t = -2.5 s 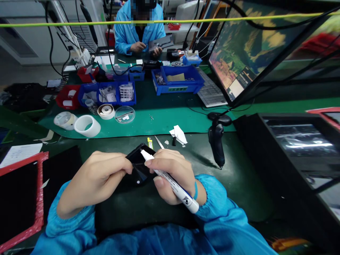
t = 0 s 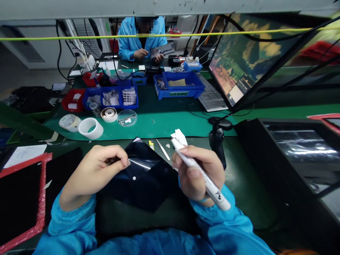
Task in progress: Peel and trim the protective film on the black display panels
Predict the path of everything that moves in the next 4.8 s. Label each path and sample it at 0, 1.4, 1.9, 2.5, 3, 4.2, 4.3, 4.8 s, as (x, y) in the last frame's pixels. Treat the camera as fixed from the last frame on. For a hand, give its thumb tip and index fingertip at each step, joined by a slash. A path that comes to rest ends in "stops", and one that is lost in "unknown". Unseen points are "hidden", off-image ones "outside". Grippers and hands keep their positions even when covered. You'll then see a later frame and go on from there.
black display panel with protective film: (141, 175) (135, 166) (135, 171) (135, 169) (135, 170) (135, 175) (135, 174) (135, 172)
white marker pen: (200, 174) (206, 164) (181, 162) (183, 155) (197, 172) (185, 163) (183, 165) (174, 175)
black marker cap: (175, 145) (175, 145) (175, 145) (177, 143) (189, 164) (179, 150) (175, 147) (168, 152)
left hand: (126, 159)/(127, 168) (120, 163)/(126, 168) (121, 169)/(126, 175) (121, 168)/(124, 174) (121, 167)/(126, 172) (122, 168)/(126, 175) stops
right hand: (184, 170)/(175, 152) (191, 161)/(198, 145) (181, 159)/(180, 150) (182, 151)/(180, 141) (200, 169)/(191, 163) (185, 157)/(181, 152) (182, 156)/(177, 147) (182, 140)/(183, 142)

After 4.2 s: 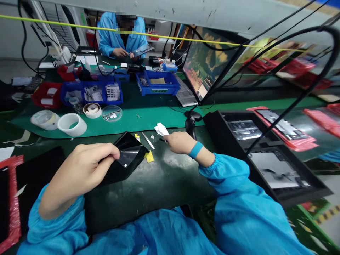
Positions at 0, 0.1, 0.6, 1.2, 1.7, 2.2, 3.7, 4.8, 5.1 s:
black display panel with protective film: (125, 157) (125, 156) (125, 155) (126, 158) (121, 166) (122, 157) (120, 173) (134, 173) (135, 171)
white marker pen: (167, 141) (165, 142) (158, 144) stops
black marker cap: (162, 139) (159, 137) (153, 140) stops
white wiping cloth: (161, 130) (161, 130) (160, 128) (123, 131) (126, 128) (129, 126) (109, 128) (153, 109) (153, 109)
left hand: (113, 153)/(117, 159) (113, 152)/(117, 159) (111, 152)/(118, 158) (110, 153)/(118, 160) (110, 153)/(118, 160) (110, 150)/(116, 156) (112, 152)/(112, 160) (123, 155)/(117, 164) (123, 154)/(118, 163)
right hand: (168, 144)/(164, 141) (165, 144)/(160, 137) (165, 130)/(165, 132) (134, 133)/(129, 135) (125, 147)/(111, 140) (137, 143)/(128, 131) (134, 162)/(121, 131) (145, 146)/(137, 134) (147, 136)/(144, 112)

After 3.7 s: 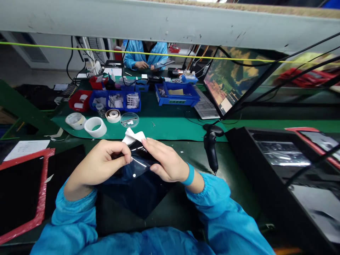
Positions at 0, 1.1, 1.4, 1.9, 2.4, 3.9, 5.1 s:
black display panel with protective film: (136, 179) (149, 182) (151, 181) (150, 182) (150, 180) (149, 182) (150, 176)
white wiping cloth: (133, 136) (170, 123) stops
left hand: (131, 157)/(130, 165) (140, 162)/(135, 169) (140, 161)/(135, 169) (140, 161)/(133, 169) (139, 162)/(134, 170) (136, 168)/(136, 180) (134, 167)/(137, 179)
right hand: (150, 171)/(142, 139) (162, 157)/(156, 144) (166, 147)/(165, 123) (174, 171)/(161, 160) (177, 151)/(163, 131) (164, 179)/(157, 155) (162, 161)/(157, 160)

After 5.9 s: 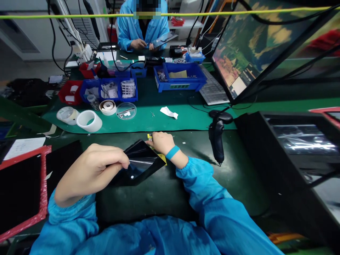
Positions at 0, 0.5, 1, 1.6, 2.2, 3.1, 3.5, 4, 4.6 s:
white marker pen: (175, 157) (174, 161) (171, 149) (177, 147) hidden hidden hidden hidden hidden
black marker cap: hidden hidden (168, 143) (172, 141) (179, 140) (184, 140) (185, 139) (189, 140) (193, 139)
right hand: (146, 142)/(154, 139) (165, 142)/(171, 143) (172, 148)/(171, 148) (173, 145)/(172, 145) (178, 143)/(176, 142) (182, 142)/(181, 142) (183, 141)/(181, 142) (185, 141)/(184, 143) (187, 140)/(186, 140)

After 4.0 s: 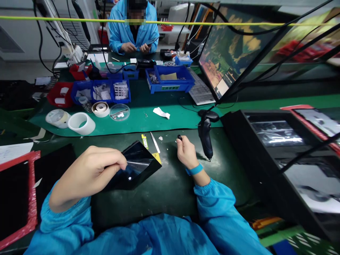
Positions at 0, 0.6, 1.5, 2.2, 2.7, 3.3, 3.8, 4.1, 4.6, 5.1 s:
black display panel with protective film: (134, 166) (135, 167) (136, 166) (136, 165) (137, 166) (136, 166) (135, 176) (135, 186) stops
white marker pen: hidden hidden hidden hidden hidden (179, 150) (191, 152) (202, 170) (177, 183) (169, 185)
black marker cap: (180, 137) (184, 136) (184, 135) (181, 135) (172, 138) (165, 140) stops
left hand: (118, 159)/(123, 170) (120, 159)/(124, 170) (119, 159)/(125, 170) (120, 158)/(125, 168) (122, 159)/(126, 169) (119, 161)/(124, 171) (118, 161)/(121, 172) (119, 167)/(118, 180) (121, 169)/(120, 182) (121, 168)/(120, 182)
right hand: (177, 139)/(176, 142) (180, 138)/(178, 138) (179, 137)/(177, 135) (176, 138)/(174, 137) (172, 143)/(170, 136) (177, 151)/(179, 143) (194, 148)/(191, 148) (176, 174)/(180, 140) (156, 180)/(150, 169) (148, 181)/(143, 173)

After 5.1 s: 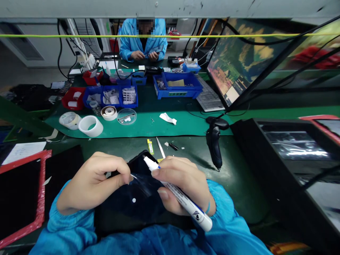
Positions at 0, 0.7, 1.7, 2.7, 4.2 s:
black display panel with protective film: (140, 193) (139, 189) (139, 187) stops
white marker pen: (177, 193) (178, 191) (182, 189) (183, 189) (191, 192)
right hand: (156, 187)/(151, 179) (157, 186)/(152, 177) (161, 180)/(155, 173) (162, 180)/(157, 173) (169, 179)/(163, 173)

